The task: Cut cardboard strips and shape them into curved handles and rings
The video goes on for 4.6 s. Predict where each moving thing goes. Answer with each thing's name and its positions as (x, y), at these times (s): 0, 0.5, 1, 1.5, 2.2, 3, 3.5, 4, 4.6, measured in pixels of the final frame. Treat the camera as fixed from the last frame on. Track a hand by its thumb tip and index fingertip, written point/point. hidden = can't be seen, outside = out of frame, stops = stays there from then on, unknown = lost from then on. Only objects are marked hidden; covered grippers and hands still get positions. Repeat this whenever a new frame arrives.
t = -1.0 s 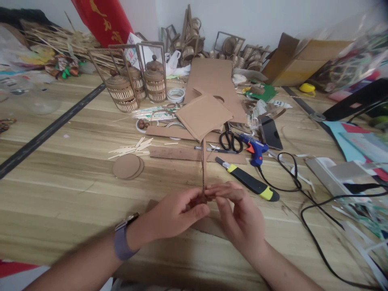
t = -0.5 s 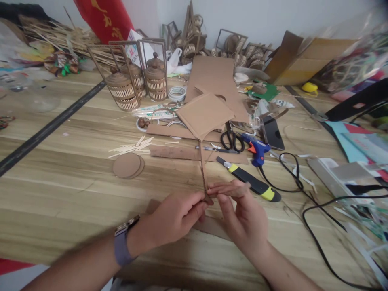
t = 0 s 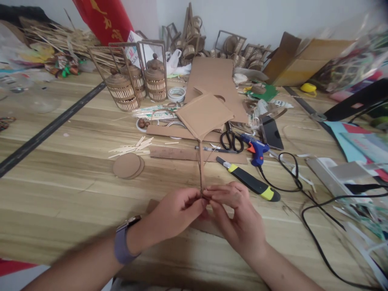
thin corrugated cardboard strip: (202, 188) (199, 189) (202, 188) (205, 190) (208, 190) (207, 191) (204, 191) (203, 194) (207, 200)
left hand: (209, 200)/(207, 213) (200, 201)/(197, 211) (205, 200)/(207, 210) (200, 202)/(201, 222) (206, 202)/(199, 221) (208, 205)/(200, 226) (208, 199)/(205, 218) (214, 199)/(211, 214) (217, 213)/(210, 225)
right hand: (213, 200)/(209, 202) (208, 198)/(205, 199) (212, 198)/(209, 200) (224, 191)/(217, 195) (217, 196)/(212, 196) (222, 196)/(215, 196) (214, 201)/(209, 203) (213, 205)/(210, 207) (220, 205)/(217, 210)

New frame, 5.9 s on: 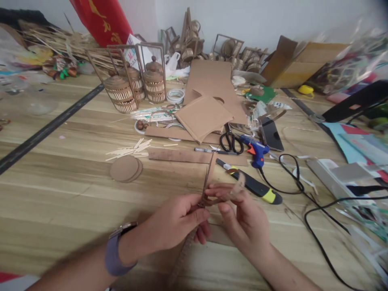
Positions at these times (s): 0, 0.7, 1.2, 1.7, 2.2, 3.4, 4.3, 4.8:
left hand: (217, 208)/(212, 219) (217, 218)/(208, 237) (213, 206)/(202, 219) (208, 208)/(196, 220) (205, 212)/(195, 216) (206, 214)/(195, 226) (206, 212)/(196, 227) (207, 213)/(196, 230)
right hand: (217, 202)/(212, 197) (221, 194)/(221, 201) (216, 204)/(211, 204) (209, 203)/(205, 200) (207, 204)/(202, 202) (211, 200)/(208, 206) (213, 201)/(213, 210) (212, 202)/(216, 209)

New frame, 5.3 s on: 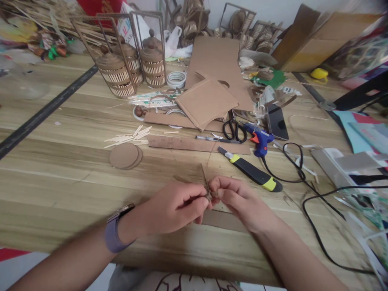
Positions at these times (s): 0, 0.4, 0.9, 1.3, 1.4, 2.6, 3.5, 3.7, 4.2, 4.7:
thin corrugated cardboard strip: (209, 192) (205, 184) (206, 189) (209, 191) (210, 193) (202, 196) (202, 191) (201, 193) (203, 188) (200, 190)
left hand: (206, 201)/(203, 215) (203, 191)/(202, 203) (206, 196)/(198, 210) (206, 199)/(200, 215) (208, 200)/(199, 216) (208, 201)/(205, 207) (198, 200)/(195, 207) (198, 200)/(195, 206) (200, 196)/(198, 205) (195, 197)/(184, 206)
right hand: (212, 191)/(215, 198) (208, 190)/(208, 181) (213, 188)/(210, 192) (215, 187)/(213, 192) (215, 185)/(214, 190) (211, 194)/(205, 197) (209, 192)/(206, 199) (205, 189)/(208, 200) (209, 189)/(206, 193) (206, 190)/(203, 197)

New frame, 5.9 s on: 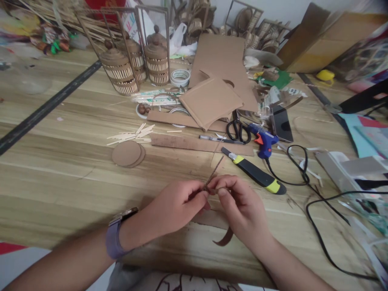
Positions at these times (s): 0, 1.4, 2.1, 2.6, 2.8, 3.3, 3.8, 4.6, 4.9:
thin corrugated cardboard strip: (207, 188) (211, 192) (212, 184) (219, 166) (215, 162) (207, 151) (199, 144) (198, 148) (205, 151)
left hand: (207, 193)/(205, 208) (215, 197)/(205, 212) (200, 164)/(213, 198) (226, 204)/(212, 209) (219, 197)/(209, 203) (216, 191)/(206, 193) (211, 184)/(202, 186) (210, 187)/(204, 187) (212, 185)/(204, 195)
right hand: (219, 186)/(217, 193) (217, 192)/(216, 186) (215, 191)/(216, 201) (220, 175)/(220, 181) (217, 176)/(217, 187) (216, 199)/(213, 205) (209, 192)/(209, 201) (212, 191)/(215, 203) (212, 193)/(212, 202)

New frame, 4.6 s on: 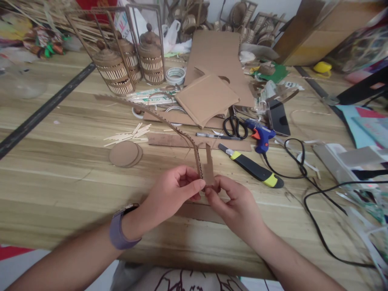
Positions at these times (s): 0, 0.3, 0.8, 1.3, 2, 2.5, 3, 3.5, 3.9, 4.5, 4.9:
thin corrugated cardboard strip: (194, 145) (201, 148) (214, 153) (215, 155) (207, 154) (214, 153) (213, 152) (202, 156) (186, 158) (190, 158) (197, 158)
left hand: (207, 183)/(201, 184) (208, 181)/(202, 192) (202, 188)/(197, 197) (202, 186)/(200, 195) (203, 190)/(206, 195) (209, 188)/(201, 194) (206, 185)/(200, 198) (208, 187)/(203, 195) (210, 192)/(200, 195) (210, 192)/(202, 195) (209, 193)/(205, 199)
right hand: (209, 187)/(212, 199) (209, 189)/(209, 198) (213, 188)/(211, 197) (214, 187)/(214, 197) (213, 187)/(212, 191) (213, 187)/(212, 190) (214, 186)/(211, 188) (213, 188)/(211, 181) (209, 186)/(211, 178) (215, 185)/(212, 184) (215, 187)/(219, 188)

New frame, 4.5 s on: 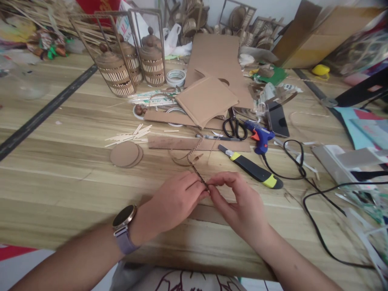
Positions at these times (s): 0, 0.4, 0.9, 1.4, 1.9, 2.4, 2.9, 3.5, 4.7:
thin corrugated cardboard strip: (190, 158) (197, 159) (212, 156) (213, 158) (213, 157) (205, 162) (207, 164) (215, 161) (210, 161)
left hand: (210, 192)/(202, 195) (209, 193)/(205, 199) (210, 191)/(203, 196) (202, 189)/(200, 200) (204, 187)/(202, 195) (211, 196)/(205, 206) (215, 194)/(199, 201) (203, 185)/(199, 199) (210, 189)/(199, 199)
right hand: (214, 185)/(212, 184) (215, 187)/(219, 188) (214, 188)/(215, 193) (215, 186)/(223, 186) (214, 188)/(214, 193) (217, 189)/(234, 188) (216, 189)/(223, 190) (210, 188)/(210, 186) (215, 189)/(221, 194)

